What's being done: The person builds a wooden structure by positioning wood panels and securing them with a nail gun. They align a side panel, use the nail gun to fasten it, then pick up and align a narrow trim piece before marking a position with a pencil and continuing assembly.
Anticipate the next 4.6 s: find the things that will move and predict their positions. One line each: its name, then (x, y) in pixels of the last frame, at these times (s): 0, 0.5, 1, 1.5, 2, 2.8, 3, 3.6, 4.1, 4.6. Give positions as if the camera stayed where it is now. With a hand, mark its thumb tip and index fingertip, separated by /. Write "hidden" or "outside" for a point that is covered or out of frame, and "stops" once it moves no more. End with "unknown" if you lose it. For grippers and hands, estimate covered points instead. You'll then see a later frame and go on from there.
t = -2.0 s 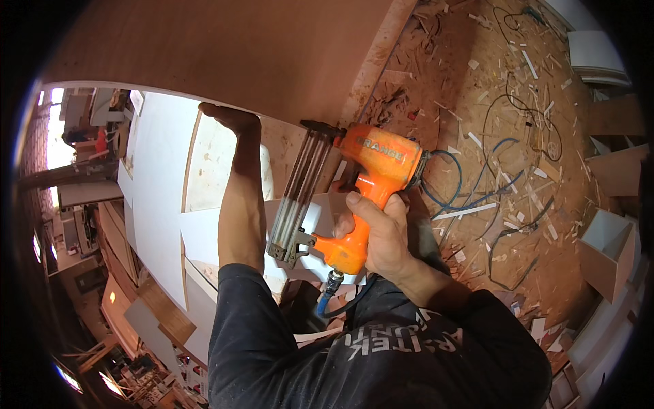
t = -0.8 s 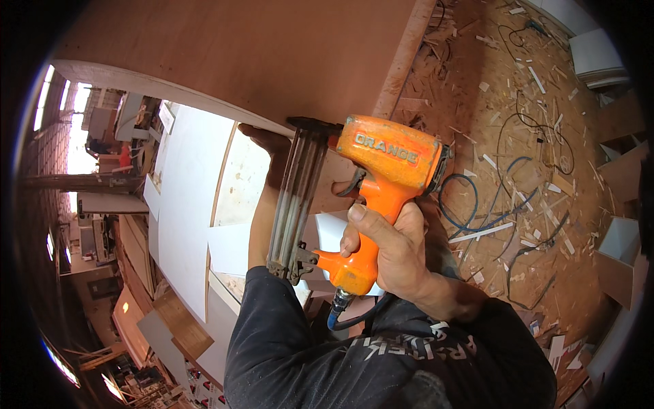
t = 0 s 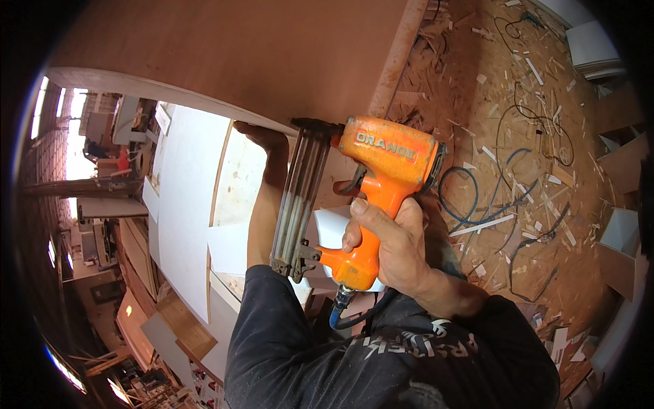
orange pneumatic nail gun: (368, 192) (424, 195) (359, 238) (274, 252) (248, 254) (276, 239) (285, 234) stops
white laminated cabinet assembly: (250, 61) (273, 52) (290, 26) outside outside (495, 18) (540, 22) (489, 55) (430, 42) (403, 41)
right hand: (357, 205)/(356, 204) (422, 197)/(419, 180) (350, 243)/(349, 231) (268, 264)/(271, 258) (287, 265)/(286, 260) unknown

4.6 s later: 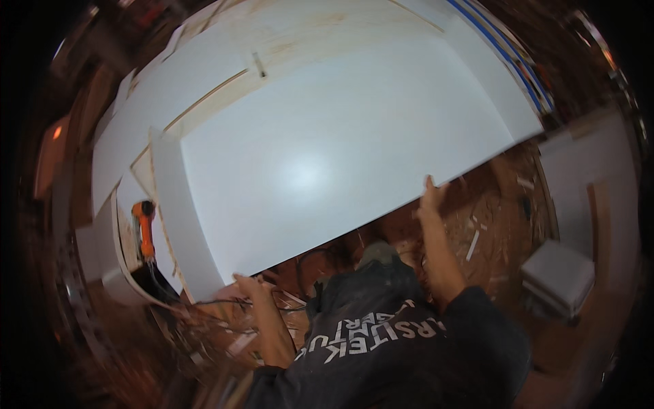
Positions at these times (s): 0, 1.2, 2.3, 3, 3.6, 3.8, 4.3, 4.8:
white laminated cabinet assembly: (337, 153) (341, 135) (410, 96) (443, 87) stops
long white laminated panel: outside outside outside (392, 34) (469, 60) (468, 40) (377, 90) (368, 133)
left hand: (233, 273)/(241, 267) (275, 273)/(280, 274) (459, 185)/(446, 191) (550, 119)/(549, 130) (530, 66)/(527, 65) (546, 60)/(543, 58) (546, 72)/(539, 72) (516, 104)/(497, 113)
right hand: (429, 176)/(441, 177) (413, 171)/(414, 173) (522, 77)/(525, 77) (476, 60)/(478, 53) (556, 89)/(550, 90) (568, 85)/(557, 85) (549, 85)/(539, 83) (544, 101)/(533, 107)

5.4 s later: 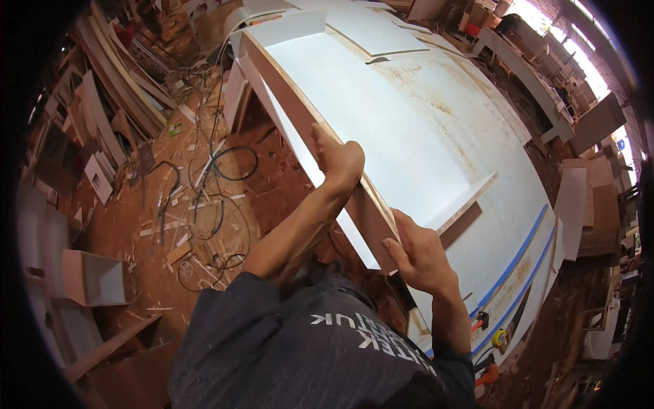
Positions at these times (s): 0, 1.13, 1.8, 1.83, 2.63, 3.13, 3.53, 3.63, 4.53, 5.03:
long white laminated panel: (319, 148) (330, 157) (337, 154) (339, 154) (339, 166) (336, 165) (320, 141) (313, 158) stops
left hand: (343, 147)/(313, 128) (352, 172)/(322, 153) (364, 224)/(359, 204) (365, 224)/(359, 204) (361, 224)/(359, 203) (364, 227)/(358, 204) (371, 229)/(368, 201) (364, 202)/(368, 164) (242, 125)/(239, 127) (216, 64)/(215, 66)
right hand: (389, 238)/(392, 206) (383, 243)/(397, 248) (420, 274)/(436, 259) (407, 280)/(425, 264) (373, 271)/(383, 266) (382, 272)/(409, 254) (391, 260)/(404, 254) (396, 265)/(408, 259) (297, 132)/(312, 116) (253, 63)/(258, 59)

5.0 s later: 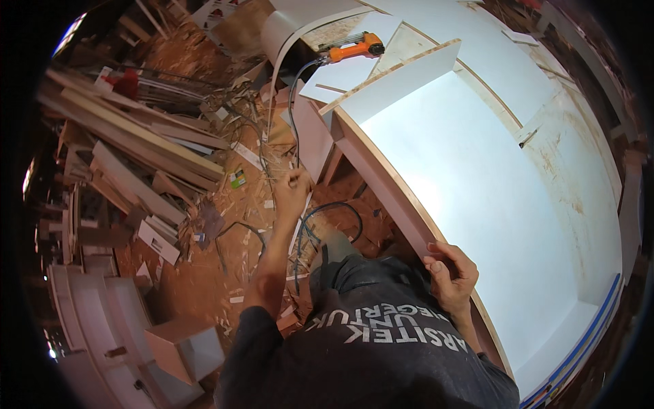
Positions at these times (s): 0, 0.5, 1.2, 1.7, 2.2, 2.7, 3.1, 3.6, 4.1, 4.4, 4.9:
orange pneumatic nail gun: (353, 49) (363, 47) (242, 100) (407, 360) outside (534, 379) stops
long white laminated panel: (414, 220) (414, 220) (414, 220) (414, 220) (414, 220) (414, 220) (510, 400) (507, 383) (507, 382) (508, 385) (522, 407)
left hand: (306, 175)/(302, 174) (349, 70)/(345, 52) (254, 114)/(247, 109) (385, 356)/(382, 345) outside (474, 397)/(475, 390) (503, 384)/(519, 371) (510, 378)/(512, 370) (507, 379)/(510, 371) (506, 379)/(509, 372) (503, 375)/(508, 371)
right hand: (433, 263)/(435, 244) (376, 242)/(391, 236) (344, 335)/(351, 335) (382, 377)/(376, 368) outside (538, 386)/(532, 381) (528, 378)/(537, 373) (493, 381)/(499, 375) (493, 379)/(498, 375) (491, 378)/(493, 373) (520, 392)/(527, 389)

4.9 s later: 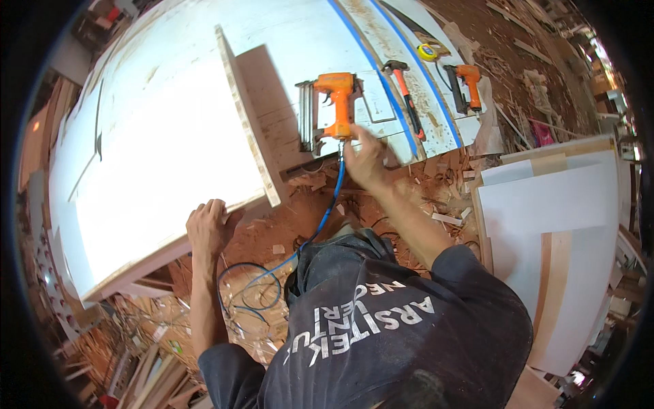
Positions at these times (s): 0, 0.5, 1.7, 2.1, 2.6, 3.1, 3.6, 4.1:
narrow wooden trim strip: hidden hidden hidden hidden (440, 72) (440, 72) (440, 69) (494, 101)
left hand: (241, 212)/(223, 213) (233, 217)/(211, 195) (425, 232)/(425, 218) (469, 218)/(466, 208) (496, 169)/(491, 162) (485, 143)/(479, 154) (502, 176)/(499, 189) (508, 165)/(499, 168)
right hand: (350, 146)/(352, 130) (362, 125)/(379, 112) (374, 311)/(372, 317) (443, 282)/(441, 286) (484, 215)/(482, 219) (476, 136)/(476, 138) (424, 66)/(422, 61) (511, 59)/(507, 61)

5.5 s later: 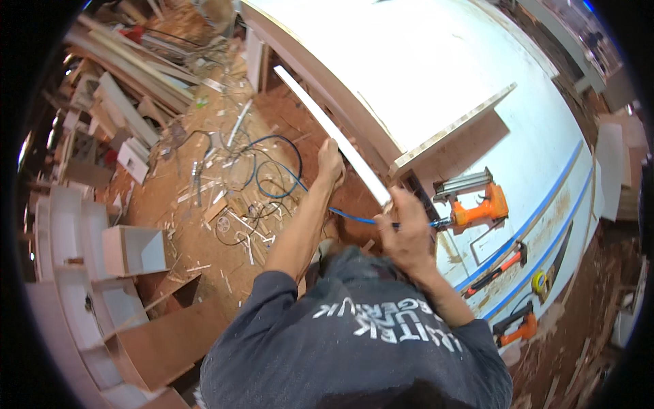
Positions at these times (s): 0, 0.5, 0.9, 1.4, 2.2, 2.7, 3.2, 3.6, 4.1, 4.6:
long white laminated panel: (322, 77) (322, 77) (322, 77) (322, 77) (352, 103) (351, 111) stops
narrow wooden trim strip: (335, 135) (334, 115) (264, 73) (289, 100) (341, 116) (342, 121) (343, 121) (343, 123) (339, 116) (341, 115)
left hand: (333, 135)/(346, 136) (338, 123)/(343, 132) (275, 133)/(268, 121) (293, 125)/(281, 113) (367, 147)/(363, 151) stops
right hand: (382, 214)/(398, 186) (430, 150)/(445, 135) (410, 117)/(426, 92) (337, 153)/(344, 134) (392, 146)/(401, 141) (392, 145)/(411, 150) (400, 139)/(413, 138) (396, 201)/(407, 191) (386, 189)/(400, 185) (389, 187)/(401, 184)

